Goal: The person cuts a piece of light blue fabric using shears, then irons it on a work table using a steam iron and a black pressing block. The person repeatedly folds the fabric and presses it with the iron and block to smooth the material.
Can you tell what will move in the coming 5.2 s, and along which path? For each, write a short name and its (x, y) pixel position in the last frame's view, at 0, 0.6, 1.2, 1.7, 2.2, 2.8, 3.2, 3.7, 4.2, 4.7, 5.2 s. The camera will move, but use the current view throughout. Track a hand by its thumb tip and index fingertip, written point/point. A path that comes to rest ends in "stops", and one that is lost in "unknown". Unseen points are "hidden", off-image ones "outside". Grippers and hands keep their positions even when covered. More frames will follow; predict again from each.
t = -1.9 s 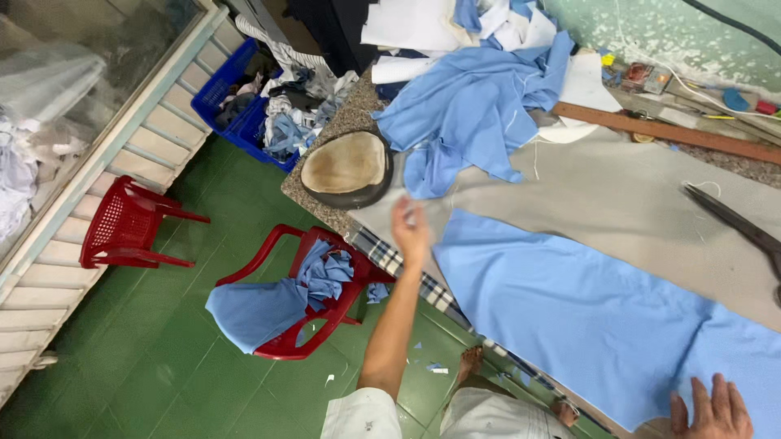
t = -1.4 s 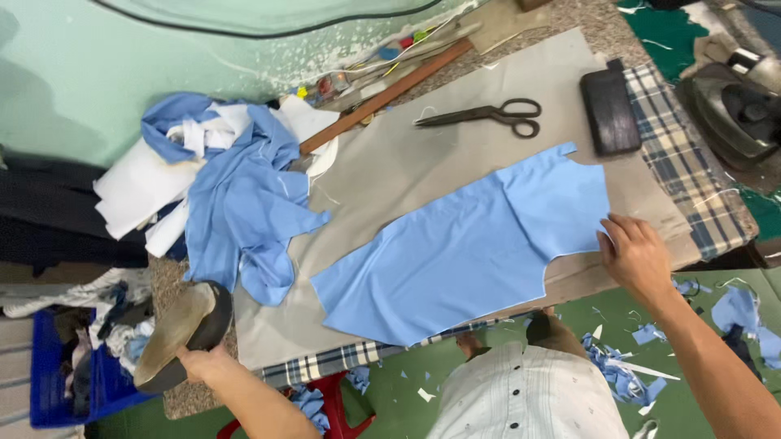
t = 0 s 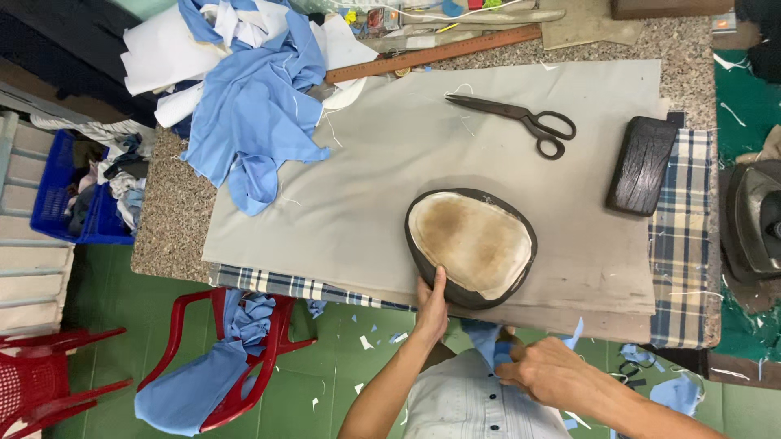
light blue fabric panel: (491, 344) (530, 346) (519, 289) (478, 242) (483, 249) (485, 239) (482, 239) (484, 240) (477, 239) (484, 237) (482, 251)
oval padded pressing ham: (470, 246) outside stops
left hand: (439, 270)/(433, 260) (518, 342)/(488, 339) (465, 236)/(457, 230) (419, 262)/(404, 252) (413, 307)/(406, 278) (484, 267)/(468, 223) (485, 270)/(470, 224) (446, 239)/(432, 213) (431, 206)/(424, 207) (407, 249)/(407, 251) (419, 295)/(410, 273)
right hand: (505, 375)/(513, 377) (517, 364)/(532, 323) (626, 177)/(628, 150) (521, 287)/(558, 271) (538, 316)/(555, 288) (577, 235)/(594, 228) (505, 238)/(505, 234) (549, 229)/(550, 236) (521, 208)/(528, 210) (535, 296)/(537, 301) (547, 327)/(560, 308)

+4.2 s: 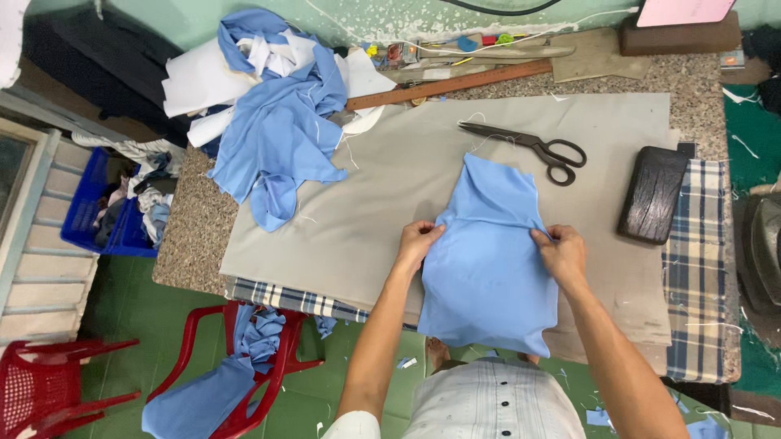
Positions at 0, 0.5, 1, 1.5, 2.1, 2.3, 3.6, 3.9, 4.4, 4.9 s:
steam iron: (765, 244) (765, 244) (765, 244) (765, 244) (765, 244) (765, 244) (765, 244) (765, 244) (765, 244) outside
left hand: (446, 226)/(439, 227) (421, 266)/(421, 268) (432, 312)/(423, 290) (485, 275)/(478, 242) (486, 278)/(472, 237) (490, 285)/(471, 238) (493, 283)/(477, 240) (486, 281)/(479, 240) (660, 400)/(651, 416) (686, 298)/(674, 288)
right hand: (535, 230)/(542, 233) (548, 318)/(551, 324) (561, 352)/(574, 332) (492, 278)/(507, 248) (506, 274)/(513, 249) (510, 275)/(515, 249) (511, 276)/(519, 250) (547, 293)/(555, 268) (745, 355)/(751, 339) outside

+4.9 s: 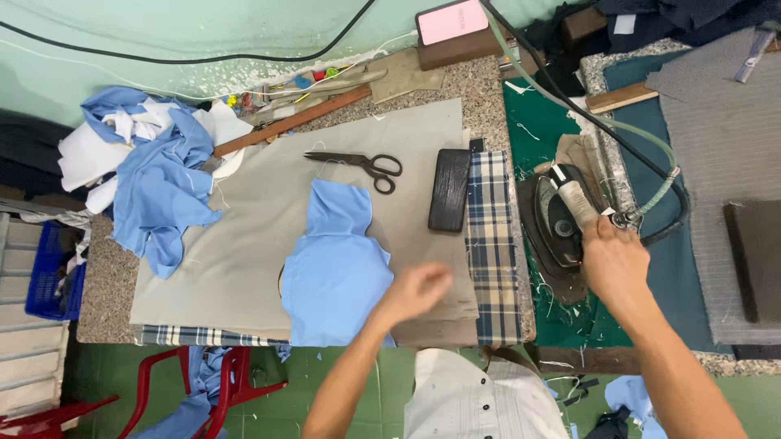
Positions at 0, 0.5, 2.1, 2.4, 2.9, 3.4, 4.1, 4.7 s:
light blue fabric panel: (334, 268) (334, 268) (334, 268) (334, 268) (334, 268) (342, 272) (334, 251) (346, 244)
black pressing block: (449, 190) (460, 209) (259, 263) (259, 262) (257, 270) stops
steam iron: (569, 216) (564, 219) (441, 265) (456, 272) (463, 242) (459, 290) (334, 295) (317, 282)
left hand: (448, 281)/(451, 273) (470, 238)/(456, 213) (265, 284)/(250, 269) (264, 282)/(249, 267) (285, 303)/(274, 271) (319, 317)/(305, 284) (298, 316)/(269, 275) (308, 321)/(270, 277)
right hand: (599, 247)/(596, 223) (551, 191)/(579, 199) (423, 260)/(444, 251) (434, 258)/(458, 253) (438, 226)/(460, 223) (431, 277)/(458, 278) (289, 298)/(312, 276) (274, 279)/(293, 266)

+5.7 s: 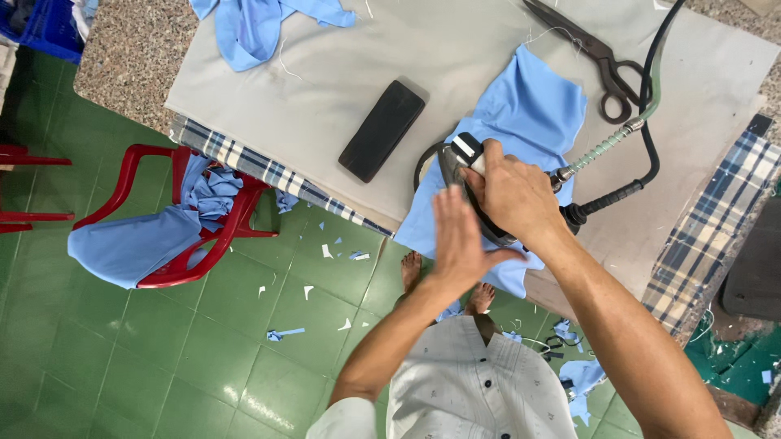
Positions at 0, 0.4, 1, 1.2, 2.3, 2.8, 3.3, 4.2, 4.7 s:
light blue fabric panel: (506, 152) (506, 150) (509, 164) (513, 148) (523, 167) (520, 167) (519, 162) (505, 160) (505, 162)
steam iron: (486, 189) (492, 194) (503, 213) (482, 190) (466, 185) (463, 189) (465, 193) (509, 205) (520, 218)
left hand: (521, 250)/(465, 198) (472, 232)/(423, 164) (446, 225)/(445, 142) (436, 221)/(442, 138) (423, 214)/(449, 140) (422, 214)/(449, 139) (427, 214)/(449, 141) (426, 214)/(445, 139) (419, 213)/(447, 140)
right hand: (470, 174)/(490, 154) (473, 176)/(500, 169) (491, 206)/(520, 186) (473, 172)/(508, 166) (475, 160)/(492, 184) (472, 163)/(489, 190) (466, 164)/(491, 187) (488, 218)/(524, 207) (497, 222)/(536, 219)

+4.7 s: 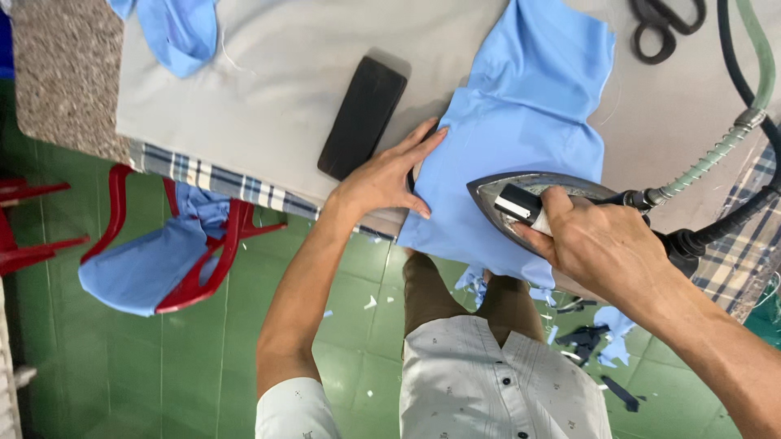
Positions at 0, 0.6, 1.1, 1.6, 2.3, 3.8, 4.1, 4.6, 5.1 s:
light blue fabric panel: (519, 140) (529, 128) (530, 127) (521, 141) (530, 145) (528, 175) stops
black pressing block: (362, 118) (362, 118) (362, 118) (362, 118) (362, 118) (373, 102) (368, 101) (507, 200) (511, 207)
steam iron: (547, 219) (483, 183) (482, 186) (542, 213) (574, 221) (711, 206) (692, 208) (702, 212) (702, 212)
left hand: (424, 219)/(444, 128) (425, 216)/(441, 121) (427, 218)/(441, 123) (423, 220)/(439, 130) (424, 213)/(439, 123) (397, 140)/(356, 80) (383, 133)/(364, 87) (493, 228)/(530, 207) (494, 197)/(516, 159)
right hand: (518, 229)/(566, 218) (480, 154)/(512, 180) (479, 162)/(509, 185) (514, 225)/(552, 217) (545, 237)/(599, 227) (726, 241)/outside (705, 191)/(772, 181) (583, 243)/(595, 223) (496, 232)/(514, 198)

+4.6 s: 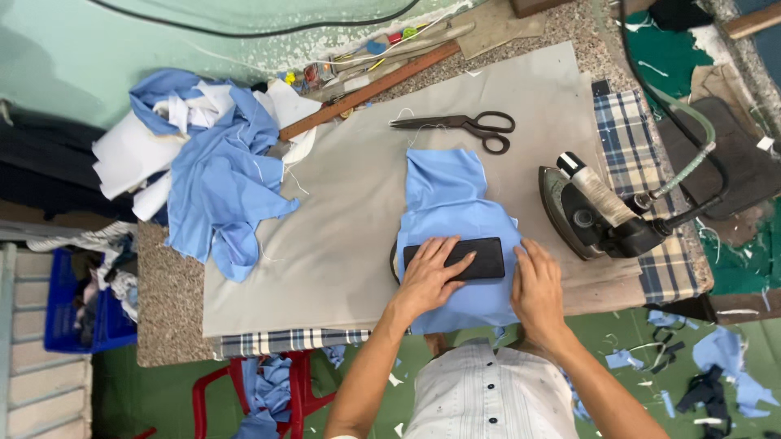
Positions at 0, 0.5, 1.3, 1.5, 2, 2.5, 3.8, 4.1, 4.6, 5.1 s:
light blue fabric panel: (455, 232) (455, 232) (455, 232) (455, 232) (455, 232) (455, 232) (452, 260) (452, 261) (395, 295) (389, 314)
oval padded pressing ham: (401, 257) (401, 257) (401, 257) (401, 257) (401, 257) (401, 257) (401, 257) (401, 257) (457, 258) (428, 284)
black pressing block: (456, 259) (457, 260) (457, 263) (432, 265) (453, 273) (339, 251) stops
left hand: (464, 283)/(476, 257) (445, 259)/(442, 231) (430, 284)/(398, 248) (416, 291)/(383, 253) (419, 289)/(396, 256) (373, 281)/(354, 257) (423, 194)/(413, 170) (408, 182)/(401, 183) (335, 227)/(338, 227) (356, 269)/(365, 279)
right hand: (520, 264)/(514, 246) (463, 283)/(460, 255) (473, 288)/(472, 260) (455, 286)/(450, 261) (469, 299)/(475, 271) (460, 298)/(462, 273) (512, 306)/(521, 302) (521, 299)/(527, 299) (463, 226)/(485, 207) (442, 335)/(446, 302)

